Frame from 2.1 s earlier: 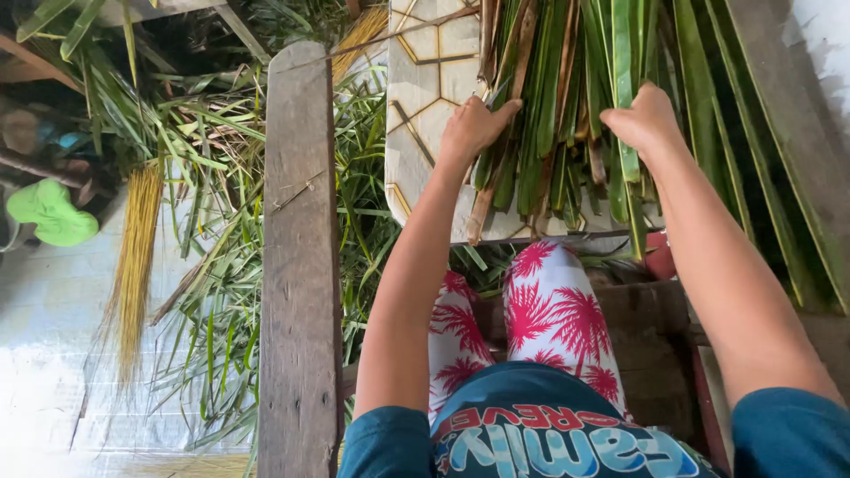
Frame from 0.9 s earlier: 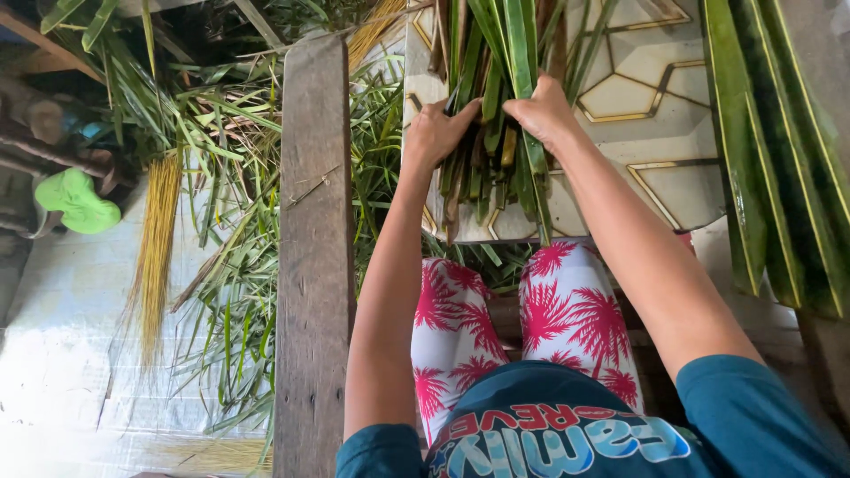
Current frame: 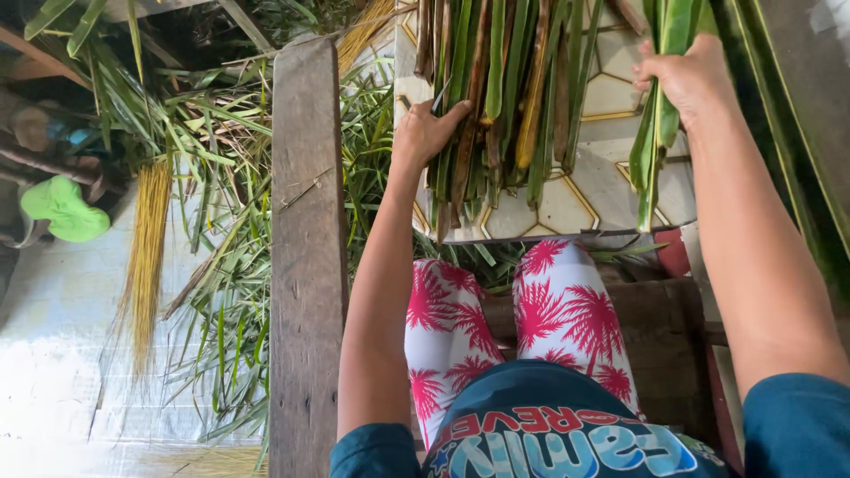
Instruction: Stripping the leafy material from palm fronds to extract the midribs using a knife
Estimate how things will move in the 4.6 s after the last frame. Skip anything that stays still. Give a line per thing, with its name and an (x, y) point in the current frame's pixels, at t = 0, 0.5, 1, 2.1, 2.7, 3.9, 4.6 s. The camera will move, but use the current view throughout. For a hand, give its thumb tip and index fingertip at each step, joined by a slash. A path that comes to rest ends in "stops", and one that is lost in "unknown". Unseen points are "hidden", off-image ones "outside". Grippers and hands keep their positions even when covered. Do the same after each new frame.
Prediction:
small knife with a wooden handle: (437, 105) (438, 105) (438, 106) hidden (408, 161) (413, 166) (411, 169)
small bunch of green palm leaflets: (668, 80) (638, 77) (619, 99) (626, 99) stops
left hand: (468, 102)/(431, 102) (467, 105)/(433, 108) (468, 106)/(432, 105) (471, 118)/(426, 91) (432, 117)/(413, 95) stops
right hand: (635, 69)/(644, 48) (615, 98)/(614, 93) (603, 127)/(599, 124) (489, 123)/(474, 78) (523, 123)/(543, 114) (519, 109)/(515, 74) (547, 80)/(569, 68)

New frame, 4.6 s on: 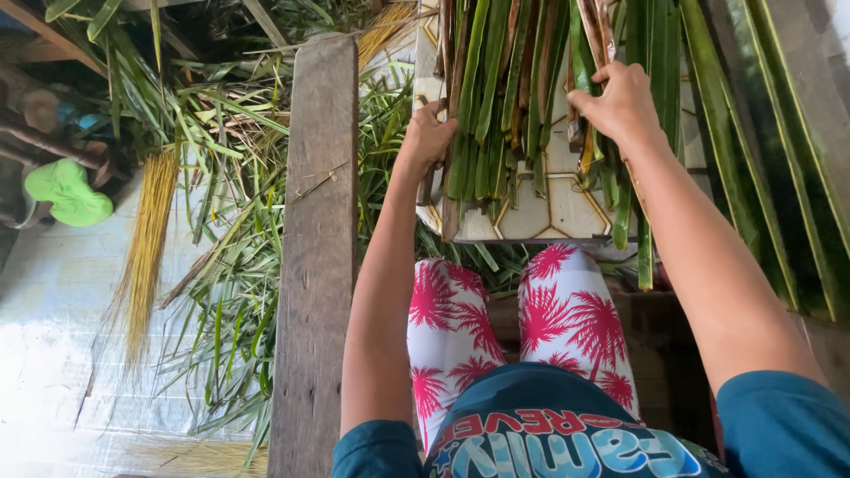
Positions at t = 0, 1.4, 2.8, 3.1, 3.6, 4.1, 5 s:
broad green palm leaflet: hidden (589, 45) (618, 38) (603, 51) (532, 38) (650, 29) (686, 96)
left hand: (450, 124)/(439, 103) (452, 122)/(438, 103) (442, 110)/(432, 88) (447, 108)/(440, 98) (463, 109)/(441, 96) (460, 114)/(448, 100) (455, 119)/(437, 107)
right hand: (569, 93)/(592, 83) (586, 91)/(617, 65) (624, 76)/(621, 65) (610, 100)/(616, 87) (535, 77)/(533, 53) (653, 50)/(640, 35) unknown

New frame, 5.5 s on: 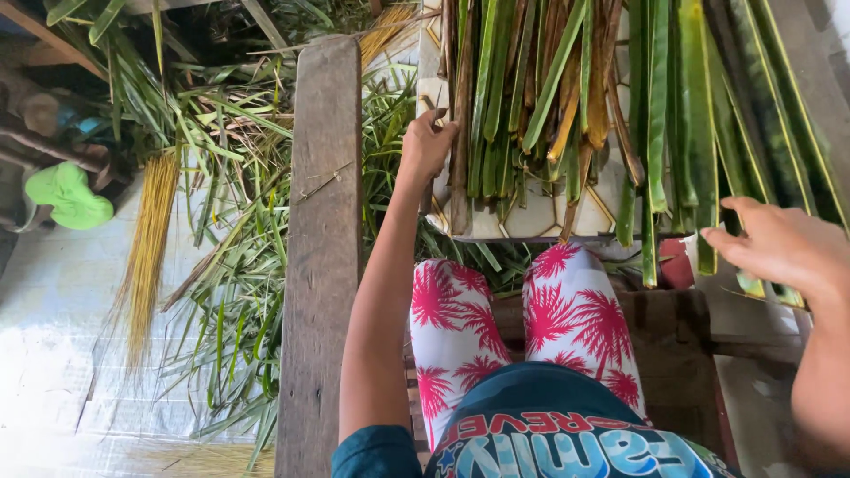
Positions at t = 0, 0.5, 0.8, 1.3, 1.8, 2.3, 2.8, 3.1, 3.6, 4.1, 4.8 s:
broad green palm leaflet: (699, 126) (687, 106) stops
narrow green palm leaflet: hidden hidden hidden (580, 41) (653, 49) (722, 137) hidden hidden hidden hidden hidden
long palm leaflet with a thin midrib: hidden hidden hidden hidden hidden hidden hidden hidden hidden (487, 82) (597, 52)
left hand: (454, 122)/(443, 111) (452, 121)/(445, 116) (451, 120)/(439, 114) (451, 121)/(436, 112) (449, 124)/(438, 115) (453, 122)/(437, 114) (454, 118)/(437, 114) (474, 130)/(433, 103) (462, 121)/(433, 107) (475, 131)/(450, 111) (404, 122)/(425, 126)
right hand: (707, 227)/(730, 196) (528, 109)/(524, 74) (558, 108)/(560, 107) (533, 114)/(558, 120) (659, 65)/(661, 57) (730, 167)/(738, 169) (581, 131)/(561, 117) (492, 137)/(481, 113) (537, 119)/(541, 114) (466, 138)/(487, 154) (616, 87)/(612, 87)

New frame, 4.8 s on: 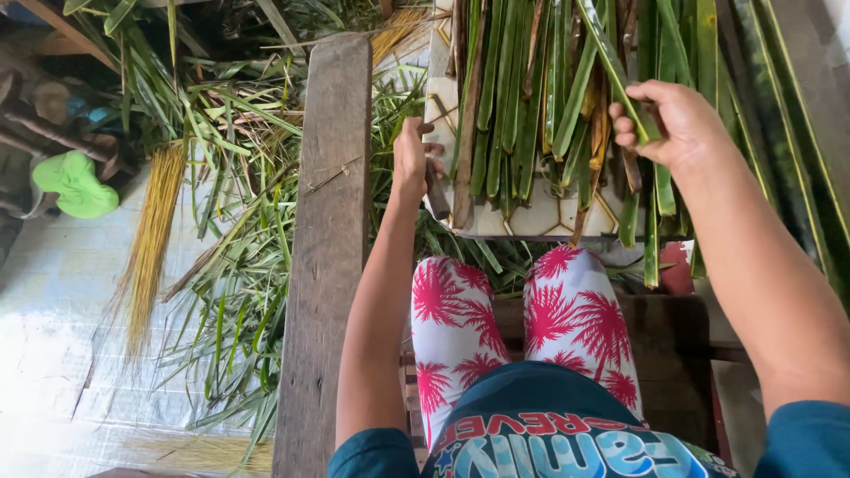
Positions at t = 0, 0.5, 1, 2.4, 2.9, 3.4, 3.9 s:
small knife with a wooden handle: (432, 183) (403, 214) (381, 261) (375, 266) (376, 266) (381, 268) (378, 274)
long palm leaflet with a thin midrib: (608, 60) (639, 63) (662, 51) (300, 137) (279, 139) (269, 130) (244, 156)
left hand: (416, 122)/(435, 128) (386, 161)/(414, 172) (376, 225)/(390, 218) (375, 238)/(376, 212) (377, 238)/(380, 213) (382, 237)/(386, 217) (380, 236)/(383, 221)
right hand: (626, 95)/(622, 94) (668, 106)/(649, 115) (658, 102)/(654, 101) (394, 204)/(399, 205) (393, 204)/(402, 200) (399, 209)/(405, 208) (399, 235)/(399, 234)

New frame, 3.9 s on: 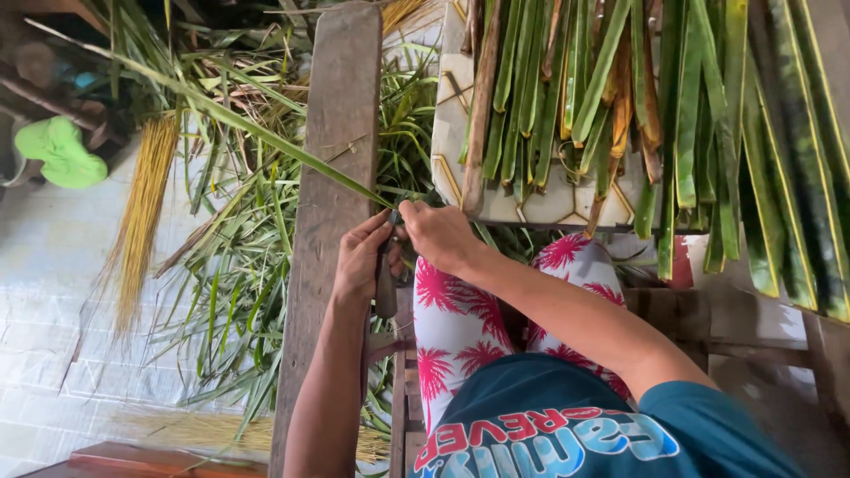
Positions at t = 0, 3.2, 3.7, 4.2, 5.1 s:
small knife with a wooden handle: (386, 263) (175, 252) (392, 214) (402, 205) (417, 282)
long palm leaflet with a thin midrib: (252, 133) (548, 71) (346, 118) (350, 98) (485, 201)
left hand: (391, 223)/(393, 208) (163, 203)/(166, 215) (431, 216)/(390, 154) (425, 201)/(426, 197) (442, 283)/(441, 289)
right hand: (410, 224)/(410, 222) (711, 161)/(705, 135) (457, 193)/(434, 184) (433, 170)/(428, 182) (512, 118)/(512, 121)

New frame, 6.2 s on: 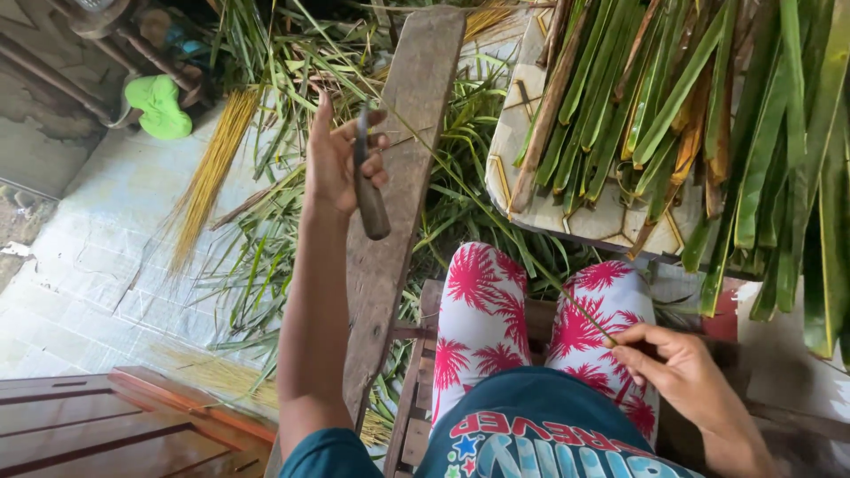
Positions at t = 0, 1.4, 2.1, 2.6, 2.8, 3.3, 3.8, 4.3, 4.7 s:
small knife with a wooden handle: (365, 175) (443, 258) (446, 277) (441, 277) (433, 274) (400, 265) (355, 252) (431, 266) (451, 277)
long palm leaflet with a thin midrib: (458, 179) (385, 176) (409, 184) (405, 181) (403, 167) (389, 181) (376, 231) (424, 180) (417, 182)
left hand: (326, 101)/(388, 120) (451, 219)/(460, 222) (458, 246)/(462, 230) (458, 245)/(462, 232) (448, 241)/(453, 229) (403, 224)/(406, 211) (345, 211)/(345, 197) (442, 237)/(448, 224) (467, 242)/(472, 229)
right hand: (616, 356)/(608, 350) (462, 240)/(461, 235) (474, 247)/(473, 245) (477, 243)/(475, 244) (476, 248)/(472, 249) (476, 271)/(472, 273) (503, 304)/(497, 304) (491, 244)/(491, 240) (481, 243)/(479, 239)

